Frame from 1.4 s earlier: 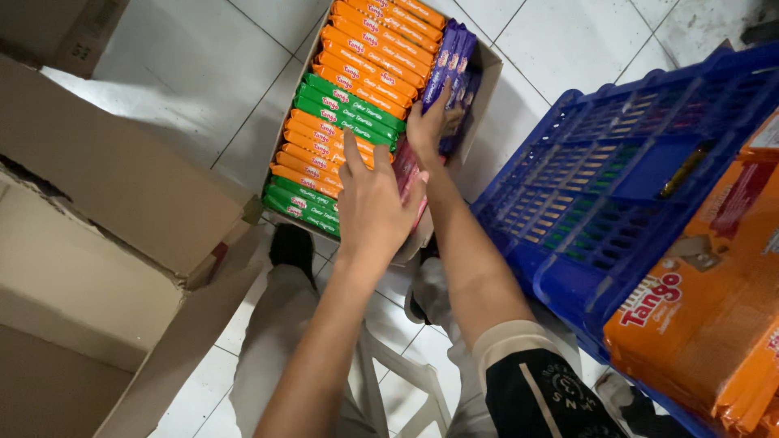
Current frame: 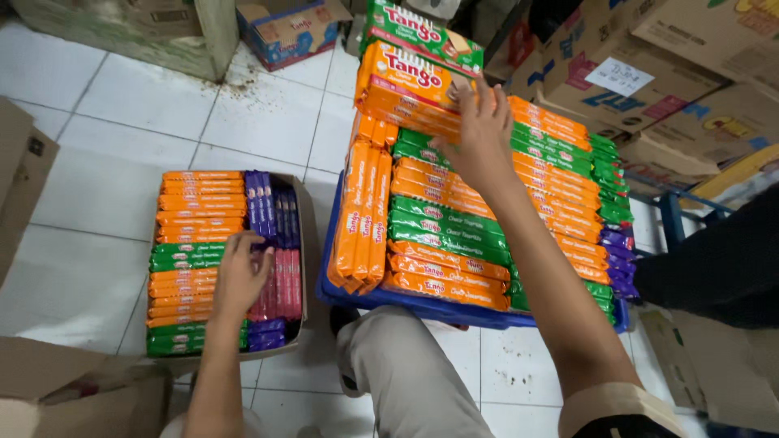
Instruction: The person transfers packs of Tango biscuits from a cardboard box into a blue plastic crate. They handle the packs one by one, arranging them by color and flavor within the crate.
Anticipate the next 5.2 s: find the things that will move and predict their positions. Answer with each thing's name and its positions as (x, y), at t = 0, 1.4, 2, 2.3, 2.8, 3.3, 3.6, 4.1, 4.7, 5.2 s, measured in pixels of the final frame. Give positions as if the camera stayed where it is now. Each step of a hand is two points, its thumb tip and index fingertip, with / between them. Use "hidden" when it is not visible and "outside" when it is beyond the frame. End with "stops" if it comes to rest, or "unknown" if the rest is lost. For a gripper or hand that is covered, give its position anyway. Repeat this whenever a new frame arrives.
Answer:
bundle of orange Tango packs: (411, 91) (191, 239) (210, 272) (272, 222) (282, 198) (281, 191) (282, 194) (284, 193) (278, 189) (280, 205)
left hand: (271, 258)/(263, 250) (178, 348)/(157, 265) (178, 268)/(167, 266) (186, 280)/(151, 278) (198, 275)/(170, 273) (215, 280)/(182, 276) (230, 284)/(199, 275) (233, 283)/(205, 272) (238, 287)/(209, 277) (214, 288)/(182, 287)
right hand: (437, 151)/(460, 100) (189, 318)/(230, 236) (207, 271)/(211, 251) (255, 232)/(276, 213) (268, 216)/(277, 194) (263, 211)/(268, 189) (265, 211)/(270, 190) (267, 209)/(273, 187) (251, 198)/(272, 178) (183, 252)/(185, 233)

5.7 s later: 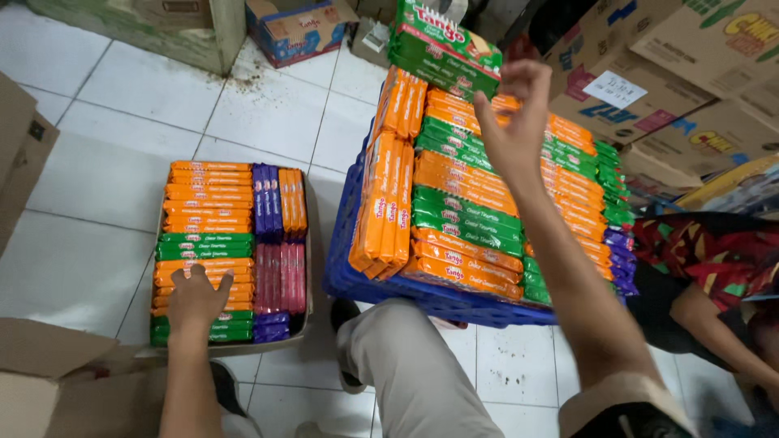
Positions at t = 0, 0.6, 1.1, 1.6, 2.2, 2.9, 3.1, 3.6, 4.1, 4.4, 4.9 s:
bundle of green Tango packs: (444, 51) (422, 52) (302, 209) (198, 246) (266, 282) (259, 258) (255, 260) (258, 258) (244, 274) stops
left hand: (231, 279)/(201, 279) (216, 272)/(189, 273) (216, 310)/(213, 258) (239, 276)/(199, 267) (208, 294)/(163, 288) (206, 295)/(170, 292) (210, 294)/(174, 293) (216, 284)/(179, 282) (258, 276)/(234, 259) (389, 305)/(332, 236) (381, 275)/(345, 227)
right hand: (478, 99)/(504, 84) (427, 90)/(465, 27) (279, 273)/(340, 189) (227, 300)/(243, 246) (255, 284)/(286, 274) (251, 272)/(272, 246) (242, 278)/(266, 251) (245, 284)/(257, 254) (392, 379)/(369, 347) (394, 368)/(382, 358) (355, 347)/(349, 338)

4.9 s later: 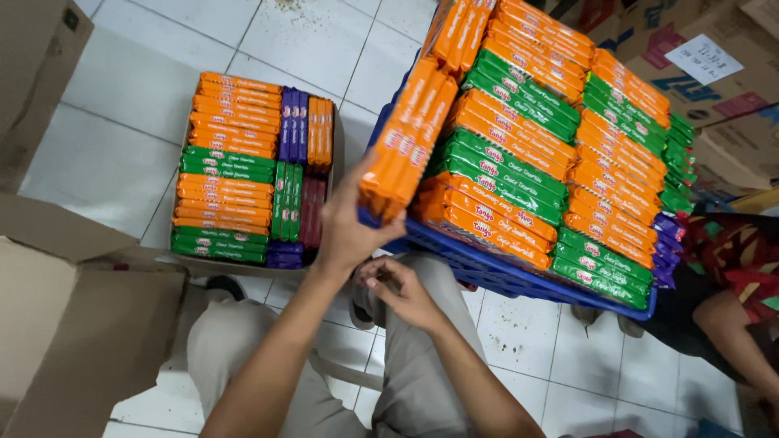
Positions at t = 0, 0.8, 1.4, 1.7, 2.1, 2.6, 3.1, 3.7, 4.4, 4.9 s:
bundle of long orange Tango packs: (408, 136) (278, 163) (218, 189) (242, 240) (322, 212) (312, 204) (315, 193) (308, 196) (311, 190) (307, 203)
left hand: (404, 221)/(374, 162) (230, 206)/(219, 178) (179, 205)/(165, 175) (210, 234)/(195, 193) (195, 203)/(174, 200) (198, 202)/(172, 209) (198, 202)/(173, 205) (209, 202)/(181, 202) (200, 205)/(176, 208) (88, 301)/(57, 290)
right hand: (364, 289)/(360, 279) (296, 175)/(307, 168) (296, 177)/(302, 150) (247, 260)/(245, 214) (300, 212)/(340, 202) (296, 204)/(320, 180) (297, 197)/(316, 177) (262, 220)/(279, 193) (267, 216)/(286, 186) (247, 296)/(249, 252)

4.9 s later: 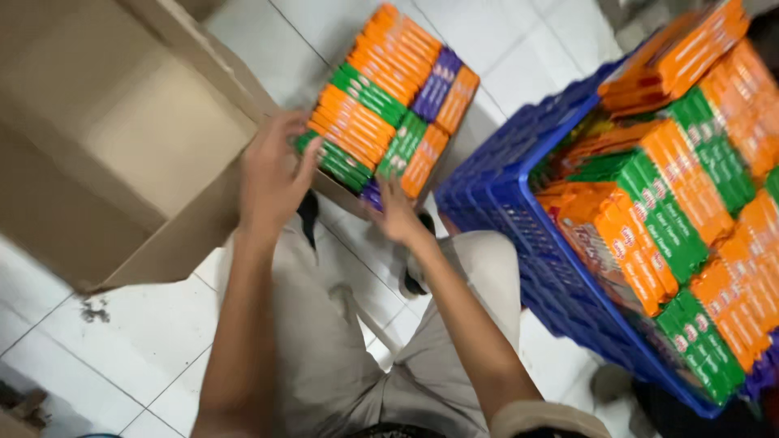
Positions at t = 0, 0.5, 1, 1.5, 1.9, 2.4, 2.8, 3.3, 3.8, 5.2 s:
empty open cardboard box: (122, 134) (87, 145) (98, 131) (229, 24) (390, 65) (403, 114) (409, 118) (401, 112) stops
white plastic stool: (359, 319) hidden hidden hidden hidden hidden hidden hidden (374, 321) (420, 300)
left hand: (314, 149)/(299, 130) (88, 276)/(61, 281) (112, 294)/(98, 273) (47, 288)/(20, 233) (241, 143)/(255, 159) (303, 159)/(273, 149) (323, 217)/(290, 190) (386, 363)/(386, 350) (386, 372)/(381, 350) (414, 303)/(384, 298)
right hand: (366, 213)/(382, 179) (358, 231)/(373, 206) (239, 141)/(257, 123) (409, 240)/(454, 202) (446, 224)/(462, 199) (427, 234)/(448, 223) (362, 325)/(373, 321) (370, 370)/(376, 360) (382, 378)/(372, 371) (407, 316)/(401, 310)

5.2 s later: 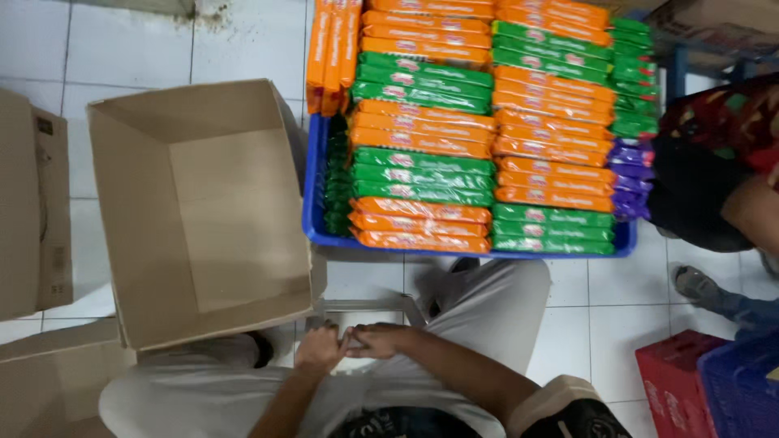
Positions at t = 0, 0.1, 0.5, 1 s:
white plastic stool: (359, 326) (359, 325) (353, 349) (340, 374)
left hand: (355, 334)/(336, 345) (354, 334)/(336, 346) (353, 340)/(338, 345) (327, 305)/(331, 308)
right hand: (348, 357)/(349, 349) (349, 359)/(353, 345) (347, 366)/(358, 336) (329, 353)/(329, 332)

